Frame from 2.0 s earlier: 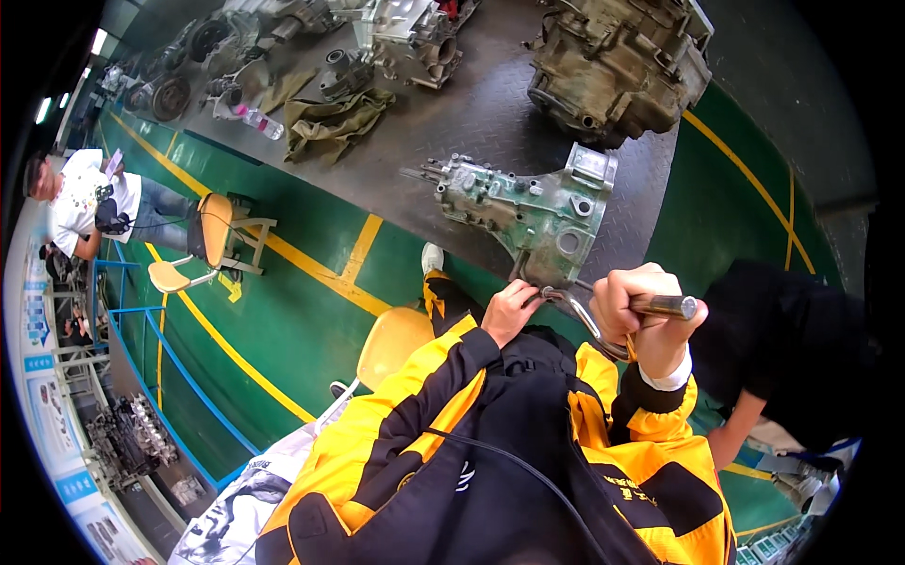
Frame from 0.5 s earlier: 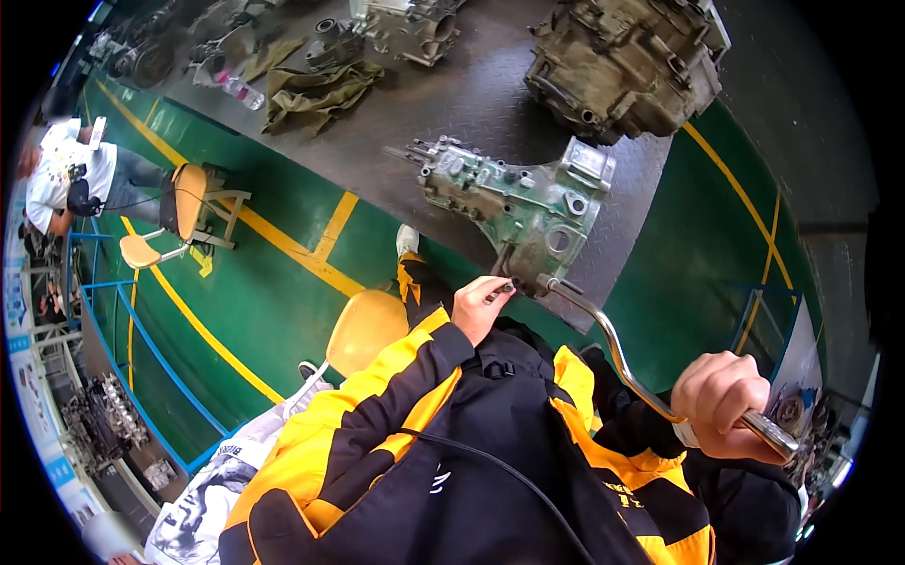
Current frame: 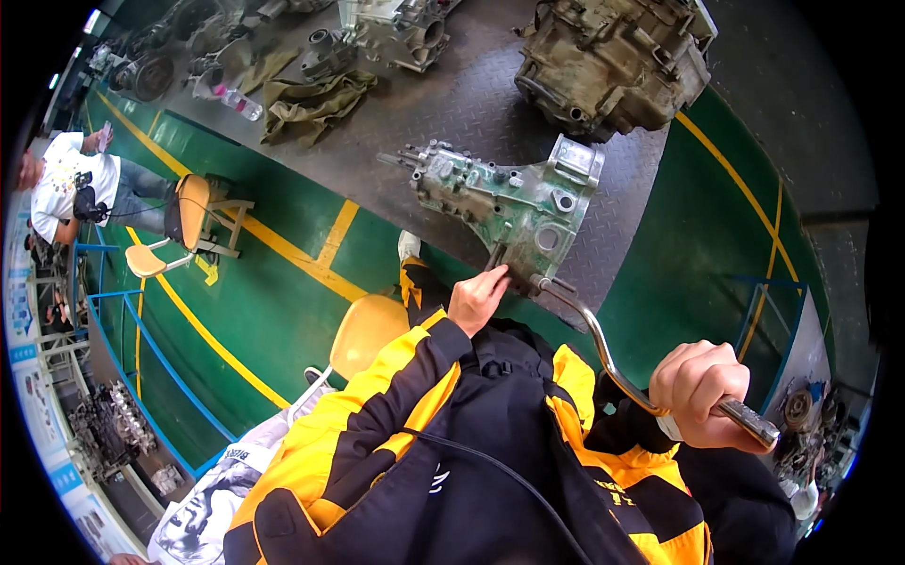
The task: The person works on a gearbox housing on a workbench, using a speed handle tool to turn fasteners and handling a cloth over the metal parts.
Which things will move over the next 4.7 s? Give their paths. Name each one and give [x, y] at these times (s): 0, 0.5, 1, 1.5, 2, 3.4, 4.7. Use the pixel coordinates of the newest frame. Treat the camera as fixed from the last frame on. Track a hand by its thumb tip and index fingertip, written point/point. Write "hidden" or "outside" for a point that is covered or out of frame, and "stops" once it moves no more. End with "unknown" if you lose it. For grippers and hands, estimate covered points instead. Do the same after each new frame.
chrome speed handle wrench: [611, 367] [593, 369] [577, 355] [576, 343] [583, 329] [582, 288] [585, 259]
left hand: [505, 281]/[504, 272] [503, 281]/[496, 261] [523, 282]/[524, 276] [512, 284]/[510, 271] [520, 288]/[518, 274] [587, 327]/[574, 284] [575, 285]/[556, 297]
right hand: [774, 457]/[695, 418] [757, 437]/[696, 401] [751, 367]/[690, 355] [747, 354]/[645, 346] [729, 292]/[647, 310] [627, 186]/[615, 223] [656, 171]/[657, 216]

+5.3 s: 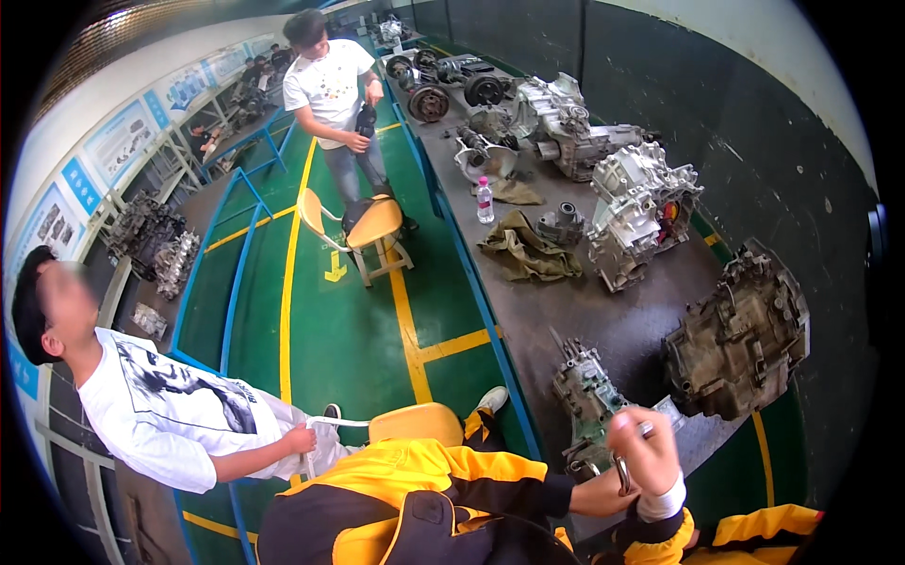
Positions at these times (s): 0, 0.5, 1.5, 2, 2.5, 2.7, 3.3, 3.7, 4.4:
chrome speed handle wrench: [622, 472] [635, 521] [643, 447] [589, 435] [637, 409] [625, 456] [604, 431] [629, 498] [558, 457]
left hand: [645, 492]/[629, 496] [653, 472]/[624, 475] [619, 437]/[595, 443] [628, 420]/[636, 418] [597, 494]/[618, 484] [580, 478]/[589, 486] [611, 459]/[618, 464] [594, 512]/[601, 504] [597, 447]/[598, 449]
right hand: [620, 423]/[618, 444] [637, 552]/[624, 553] [680, 443]/[681, 444] [584, 444]/[594, 433] [643, 421]/[653, 416] [653, 451]/[656, 452] [597, 427]/[608, 423] [652, 477]/[652, 477] [558, 466]/[571, 454]

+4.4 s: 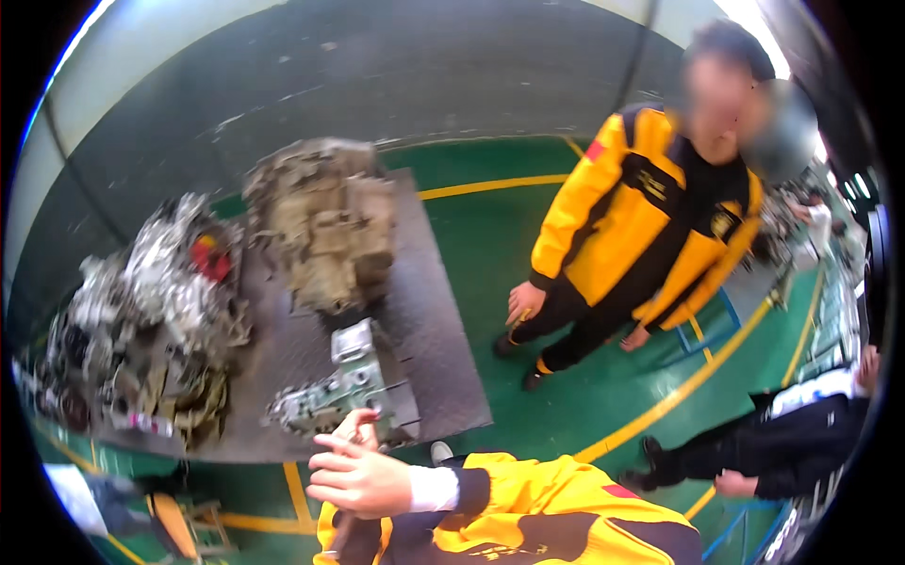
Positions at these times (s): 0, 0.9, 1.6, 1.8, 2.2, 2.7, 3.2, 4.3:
chrome speed handle wrench: [348, 480] [430, 428] [502, 485] [471, 474] [449, 465] [439, 492] [407, 470] [320, 427]
left hand: [366, 421]/[371, 418] [433, 449]/[427, 440] [510, 474]/[488, 469] [486, 466]/[467, 461] [400, 440]/[391, 442] stops
right hand: [336, 502]/[322, 491] [404, 398]/[410, 398] [497, 455]/[497, 463] [473, 485]/[462, 492] [477, 479]/[465, 487] [460, 508]/[445, 517] [429, 471]/[414, 476] [287, 419]/[285, 427]

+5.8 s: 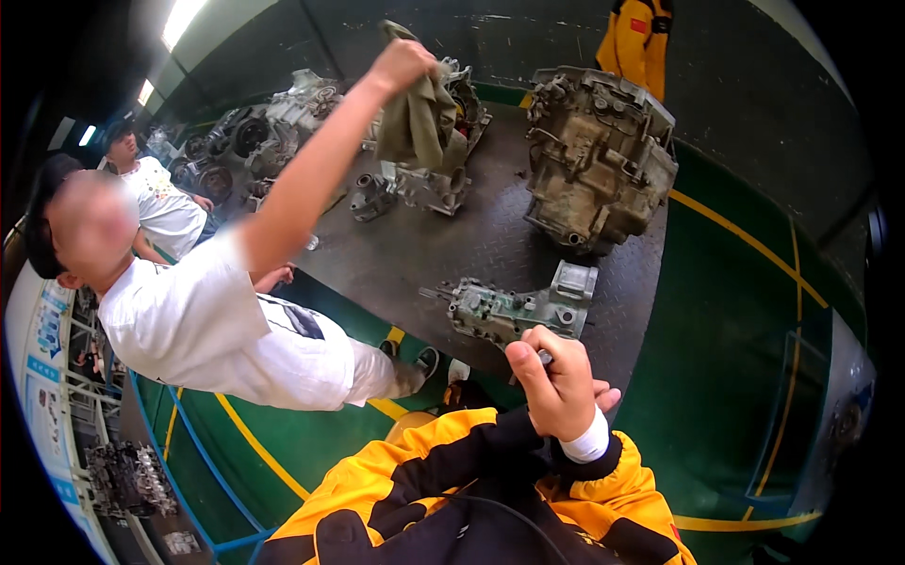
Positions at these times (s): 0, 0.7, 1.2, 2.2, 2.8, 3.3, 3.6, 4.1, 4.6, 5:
chrome speed handle wrench: [554, 379] [571, 372] [547, 363] [592, 350] [547, 374] [569, 358] [530, 375] [555, 389] [491, 388] [524, 363]
left hand: [605, 386]/[614, 377] [570, 393]/[552, 400] [560, 317]/[545, 335] [590, 386]/[573, 397] [589, 341]/[590, 342] [543, 379]/[538, 379] [563, 340]/[561, 341] [532, 377]/[534, 380] [510, 362]/[508, 338] [502, 373]/[499, 316]
right hand: [507, 350]/[524, 367] [612, 318]/[602, 345] [561, 403]/[567, 404] [616, 287]/[615, 294] [490, 395]/[506, 388] [574, 331]/[591, 330] [493, 392]/[503, 379] [561, 375]/[576, 370] [476, 405]/[474, 376] [541, 401]/[518, 357]

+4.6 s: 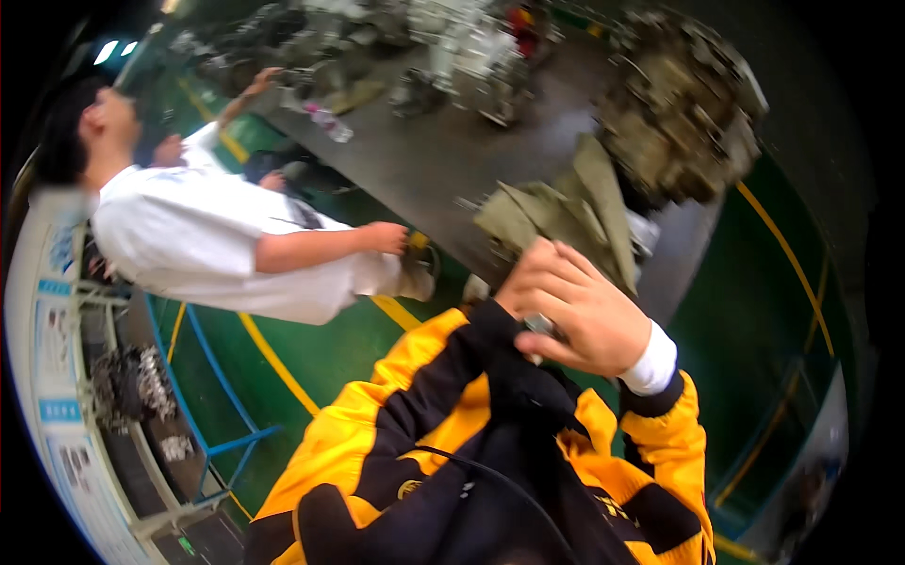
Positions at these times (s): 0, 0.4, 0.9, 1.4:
chrome speed handle wrench: [543, 325] [593, 309] [578, 317] [586, 316]
left hand: [566, 300]/[570, 272] [567, 314]/[580, 247] [603, 270]/[601, 223] [599, 269]/[596, 239]
right hand: [527, 343]/[533, 310] [600, 357]/[581, 299] [584, 370]/[586, 303] [587, 364]/[590, 304]

